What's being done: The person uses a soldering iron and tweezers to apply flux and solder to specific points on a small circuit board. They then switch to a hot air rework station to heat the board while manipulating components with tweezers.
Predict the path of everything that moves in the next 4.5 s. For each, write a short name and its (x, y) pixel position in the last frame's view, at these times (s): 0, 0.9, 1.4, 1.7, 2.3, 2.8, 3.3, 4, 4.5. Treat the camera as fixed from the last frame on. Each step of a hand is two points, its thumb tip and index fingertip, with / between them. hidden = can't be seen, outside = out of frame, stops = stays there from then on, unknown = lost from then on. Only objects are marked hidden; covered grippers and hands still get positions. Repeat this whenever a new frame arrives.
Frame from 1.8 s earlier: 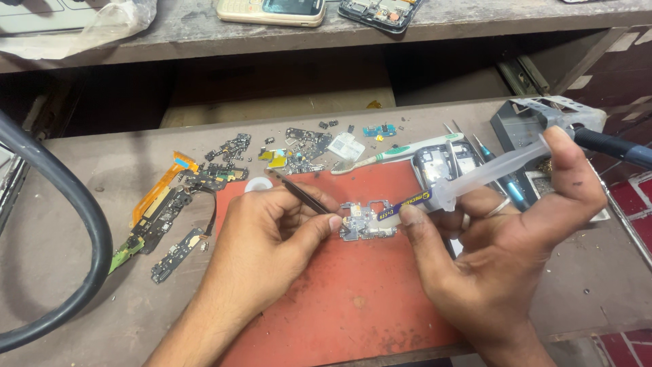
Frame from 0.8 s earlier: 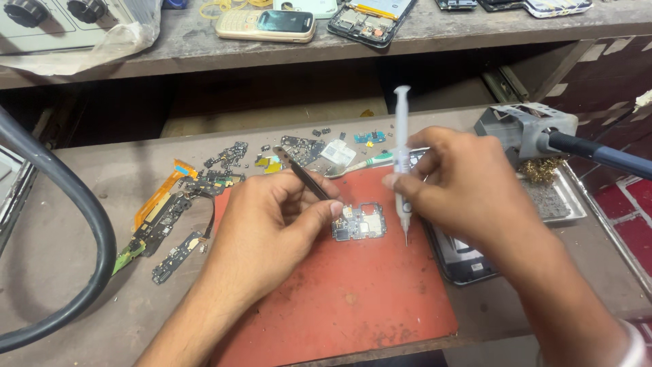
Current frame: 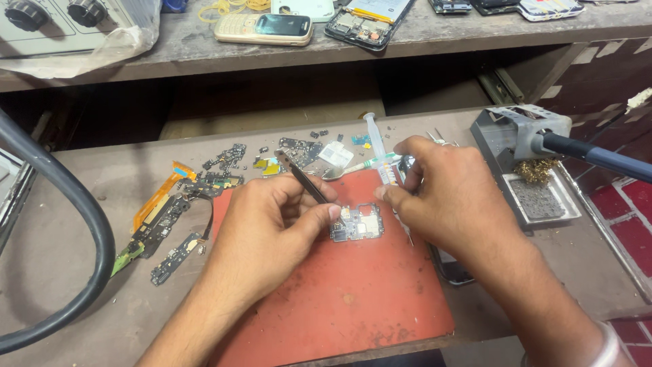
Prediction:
clear flux syringe with blue label: (385, 168) (325, 146) (326, 164) (344, 157) (331, 164) stops
dark metal tweezers: (309, 185) (295, 187) (288, 177) (305, 145) (511, 104) (580, 107) (570, 103) (568, 113) (575, 111)
blue-handled soldering iron: (603, 157) (603, 157) (603, 157) (603, 157) (603, 157) (623, 175) outside (615, 216) outside
left hand: (331, 211)/(331, 205) (318, 209)/(319, 201) (317, 192)/(318, 183) (330, 161)/(330, 147) (533, 126)/(532, 109) (561, 131)/(555, 123) (553, 123)/(538, 121) (541, 132)/(536, 128) (545, 131)/(541, 127)
right hand: (383, 191)/(400, 152) (375, 151)/(356, 132) (371, 155)/(351, 149) (383, 158)/(382, 150) (623, 193)/(613, 198) (589, 156)/(603, 137) outside (581, 169)/(588, 176) (596, 168)/(591, 183)

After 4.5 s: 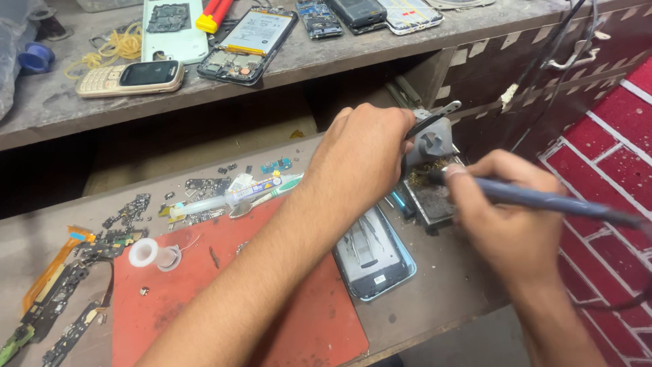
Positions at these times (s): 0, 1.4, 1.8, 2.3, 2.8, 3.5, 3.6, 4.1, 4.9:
dark metal tweezers: (428, 120) (423, 127) (369, 105) (211, 250) (218, 253) stops
blue-handled soldering iron: (525, 196) (509, 209) (529, 217) (433, 238) (425, 245) stops
left hand: (407, 142)/(405, 138) (404, 147)/(403, 143) (375, 129)/(373, 119) (238, 262)/(236, 254) (241, 264)/(241, 263) stops
right hand: (456, 170)/(458, 183) (448, 187)/(453, 172) (495, 205)/(462, 188) (332, 247)/(331, 231) (332, 263)/(330, 252) (332, 266)/(331, 255) (328, 265)/(329, 253) (332, 266)/(334, 253) (326, 263)/(327, 251)

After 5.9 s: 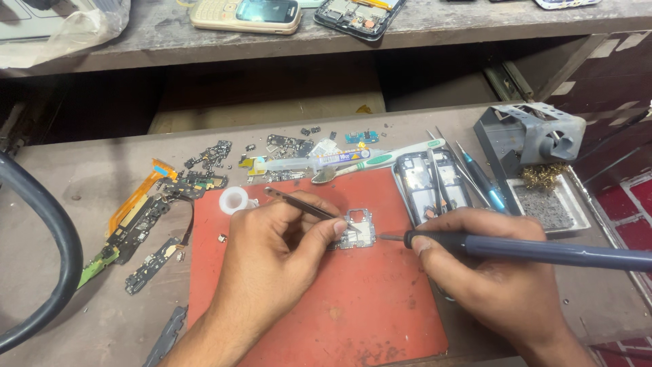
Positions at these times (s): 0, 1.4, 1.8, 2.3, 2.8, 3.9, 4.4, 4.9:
right hand: (426, 247)/(426, 232) (425, 251)/(420, 232) (426, 253)/(422, 233) (426, 251)/(421, 234) (421, 242)/(422, 222) stops

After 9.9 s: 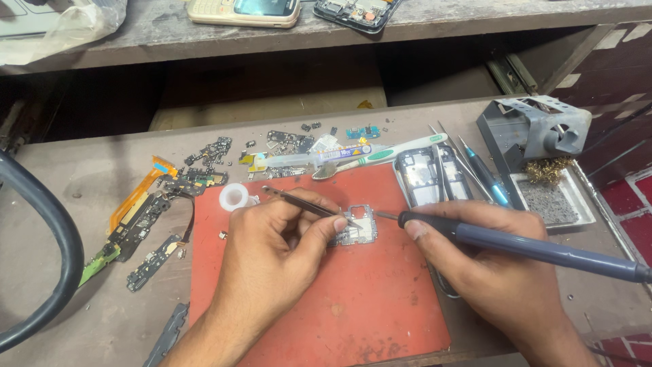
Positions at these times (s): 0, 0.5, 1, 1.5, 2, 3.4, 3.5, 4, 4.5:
right hand: (417, 231)/(417, 213) (415, 230)/(416, 212) (418, 231)/(421, 215) (416, 234)/(417, 215) (412, 231)/(413, 213) (426, 243)/(426, 230) stops

